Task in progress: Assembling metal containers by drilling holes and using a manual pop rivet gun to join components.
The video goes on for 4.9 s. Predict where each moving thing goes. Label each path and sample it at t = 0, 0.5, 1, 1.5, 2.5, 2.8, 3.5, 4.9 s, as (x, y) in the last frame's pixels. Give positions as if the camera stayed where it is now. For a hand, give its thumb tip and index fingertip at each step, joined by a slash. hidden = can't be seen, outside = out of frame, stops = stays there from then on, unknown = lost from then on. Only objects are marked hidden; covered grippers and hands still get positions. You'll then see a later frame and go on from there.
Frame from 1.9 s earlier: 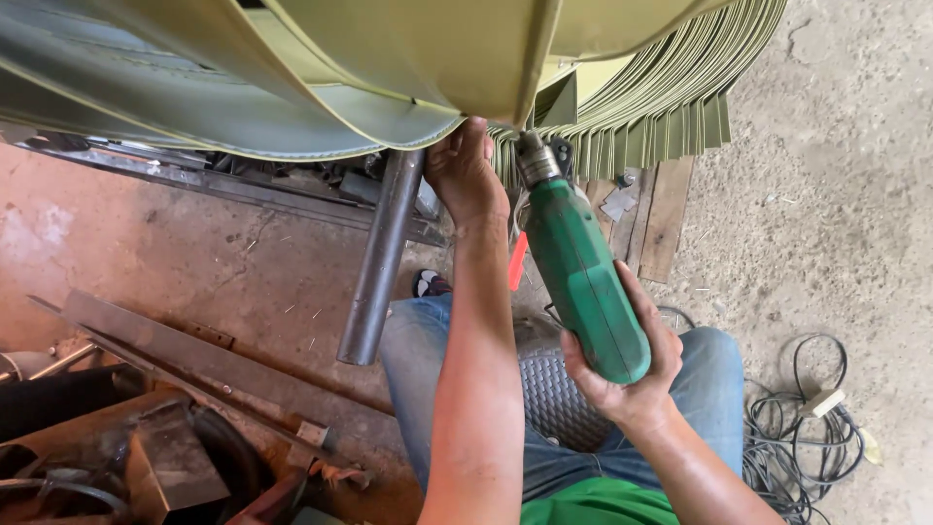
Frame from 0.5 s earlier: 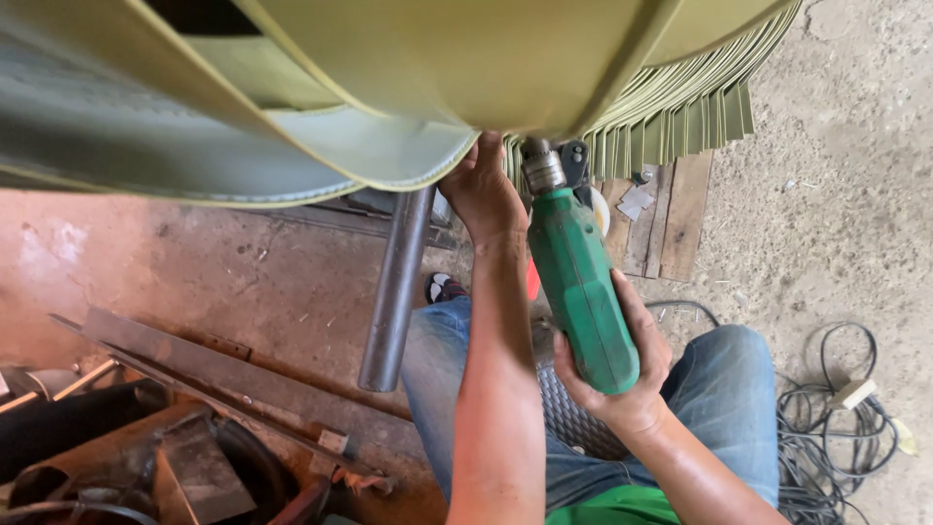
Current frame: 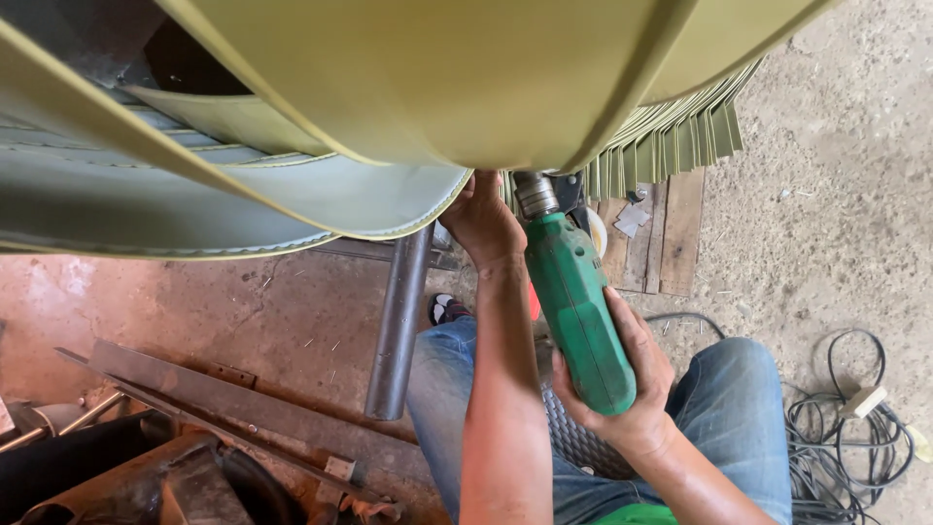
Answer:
green electric drill: (573, 299) (603, 298) (611, 293) (642, 302) (797, 343) (803, 245) (706, 258) (706, 258)
red-handled pop rivet gun: (569, 201) (569, 201) (569, 201) (569, 201) (569, 201) (569, 201) (567, 223) (558, 235)
round olive metal vane assembly: (379, 95) (372, 89) (382, 88) (370, 82) (378, 74) (404, 78) (372, 87) (376, 69)
left hand: (488, 148)/(463, 135) (485, 156)/(470, 148) (477, 156)/(470, 147) (476, 152)/(487, 159) (474, 153)/(476, 166) (482, 168)/(466, 158) (477, 158)/(457, 145) (494, 150)/(497, 165)
right hand: (561, 353)/(618, 288) (566, 345)/(619, 278) (564, 346)/(617, 279) (570, 346)/(623, 274) (665, 372)/(730, 319) (649, 281)/(707, 237) (551, 221)/(589, 201) (542, 222)/(566, 200)

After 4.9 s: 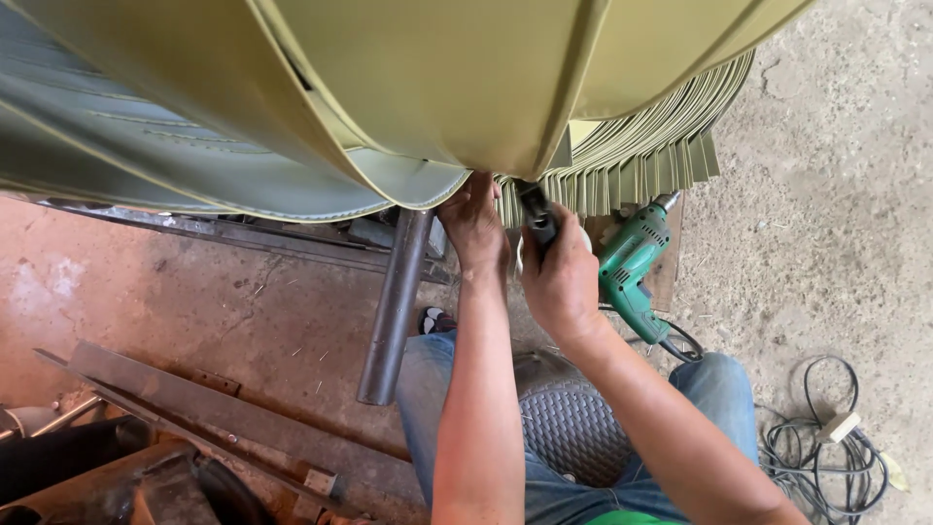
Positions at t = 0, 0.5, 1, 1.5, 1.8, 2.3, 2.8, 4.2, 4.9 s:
red-handled pop rivet gun: (539, 223) (590, 216) (623, 181) (589, 165) (592, 183) (589, 198) (569, 198) (544, 195) (493, 369)
round olive metal vane assembly: (379, 88) (399, 85) (402, 77) (396, 90) (393, 86) (386, 77) (381, 73) (375, 74) (294, 156)
left hand: (485, 164)/(488, 178) (476, 219)/(464, 168) (542, 182)/(492, 160) (512, 186)/(466, 165) (517, 185)/(474, 160) (523, 193)/(494, 161) (519, 194)/(480, 155) (516, 180)/(485, 153) (554, 373)/(533, 329)
right hand: (528, 230)/(551, 210) (544, 252)/(560, 204) (564, 259)/(566, 202) (576, 232)/(567, 171) (573, 230)/(573, 196) (573, 217)/(579, 194) (571, 227)/(570, 189) (574, 221)/(592, 185) (524, 397)/(510, 357)

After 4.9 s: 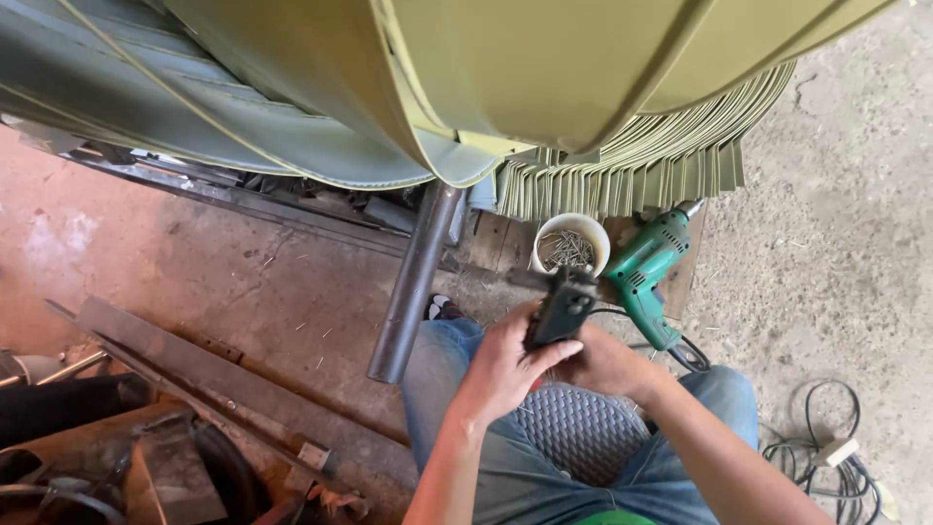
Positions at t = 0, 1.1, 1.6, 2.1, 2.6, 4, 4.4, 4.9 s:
red-handled pop rivet gun: (558, 321) (474, 332) (489, 345) (530, 332) (468, 379) (491, 367) (494, 378) (501, 363)
small pop rivet: hidden (560, 229) (584, 262) hidden hidden (534, 320) (535, 317) (512, 290)
left hand: (585, 350)/(565, 308) (483, 344)/(465, 332) (494, 361)/(468, 345) (555, 347)/(518, 351) (485, 424)/(462, 387) (481, 409)/(455, 407) (493, 418)/(465, 415) (502, 404)/(477, 397)
right hand: (544, 376)/(533, 336) (555, 232)/(552, 224) (596, 258)/(584, 252) (545, 327)/(526, 321) (473, 357)/(470, 382) (541, 321)/(542, 313) (566, 323)/(555, 281) (516, 377)/(517, 358)

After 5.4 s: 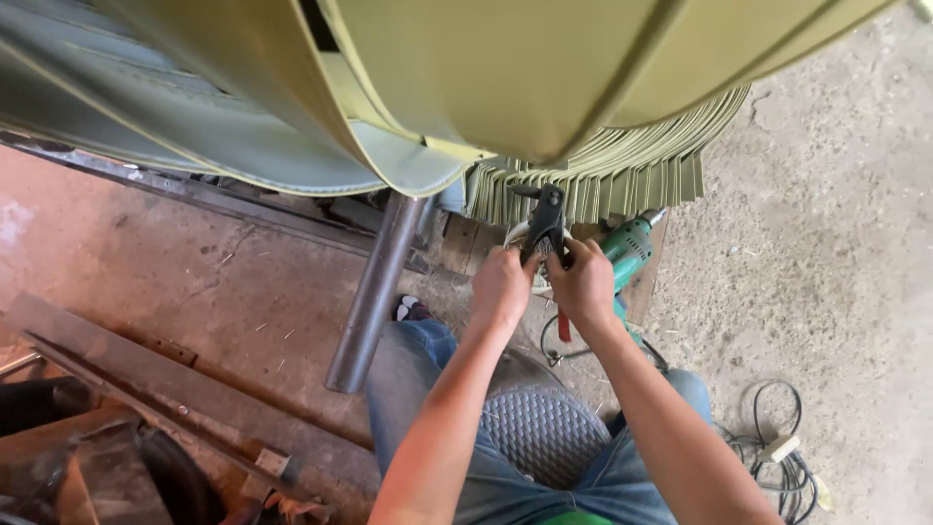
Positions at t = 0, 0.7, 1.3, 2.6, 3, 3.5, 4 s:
red-handled pop rivet gun: (545, 236) (566, 288) stops
round olive metal vane assembly: (423, 73) (469, 63) (452, 30) (273, 12) outside (301, 111) (305, 109)
left hand: (543, 258)/(521, 261) (73, 110)/(29, 107) (140, 117)/(145, 113) (322, 84)/(318, 85) (198, 167)/(193, 163) (108, 191)/(99, 185) (66, 311)/(51, 299)
right hand: (553, 254)/(562, 244) (756, 88)/(686, 7) (716, 70)/(655, 2) (631, 68)/(569, 53) (692, 5)/outside (646, 3)/outside (663, 84)/(630, 73)

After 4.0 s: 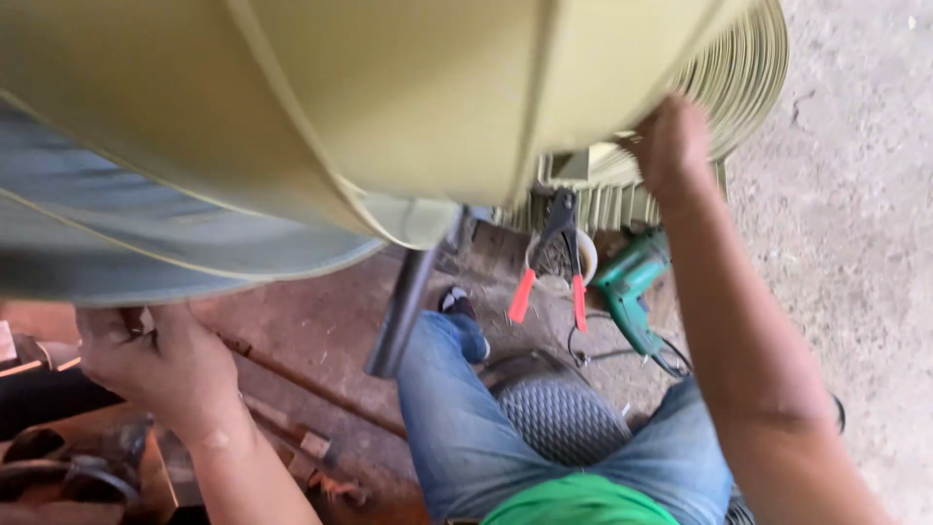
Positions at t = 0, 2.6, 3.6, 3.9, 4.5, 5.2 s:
green electric drill: (633, 280) (633, 280) (748, 310) (737, 342) (608, 261) (596, 259)
round olive metal vane assembly: (335, 117) (315, 175) (299, 131) (293, 125) (301, 119) (314, 125)
left hand: (151, 267)/(140, 258) (476, 148)/(471, 144) (471, 146)/(460, 150) (473, 151)/(460, 154) (477, 153)/(468, 152) (479, 158)/(455, 156)

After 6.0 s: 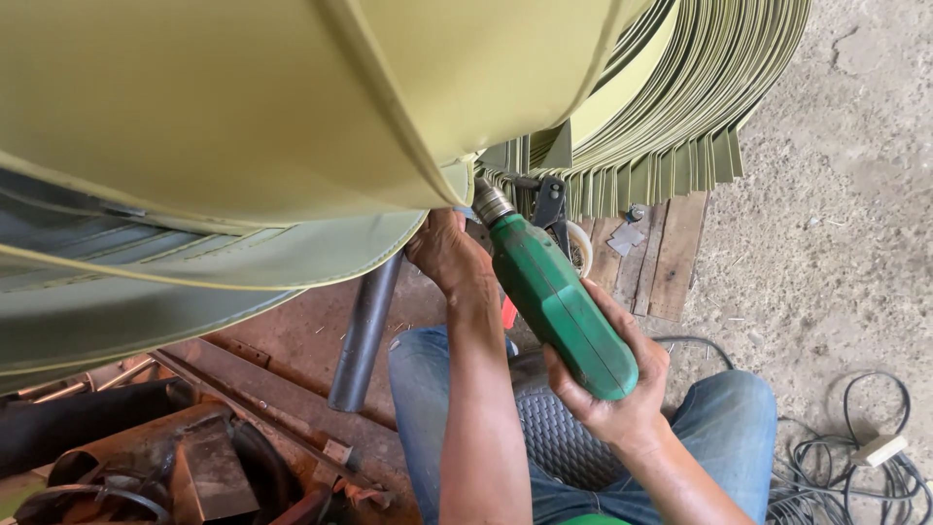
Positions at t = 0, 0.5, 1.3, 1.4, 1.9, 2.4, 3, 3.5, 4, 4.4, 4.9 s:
green electric drill: (557, 299) (558, 294) (559, 300) (596, 354) (683, 269) (661, 240) (644, 271) stops
red-handled pop rivet gun: (550, 209) (550, 209) (550, 209) (550, 209) (550, 209) (550, 209) (561, 257) (539, 227) (543, 226) (539, 226) (518, 230)
round olive metal vane assembly: (277, 146) (284, 138) (272, 129) (283, 123) (325, 129) (312, 138) (272, 134) (289, 137) (300, 142) (303, 136) (306, 130)
left hand: (438, 185)/(416, 180) (443, 180)/(415, 172) (445, 177)/(430, 176) (439, 176)/(430, 179) (442, 176)/(432, 178) (450, 182)/(437, 189) (452, 176)/(443, 163) (461, 178)/(456, 168) (457, 178)/(452, 164) (464, 176)/(457, 166) (467, 178)/(461, 169)
right hand: (551, 351)/(591, 281) (553, 346)/(590, 277) (552, 352)/(589, 282) (584, 397)/(627, 333) (636, 298)/(696, 260) (590, 269)/(633, 233) (527, 268)/(568, 235) (501, 241)/(542, 224) (504, 239)/(547, 229) (508, 245)/(551, 225) (506, 248)/(534, 220)

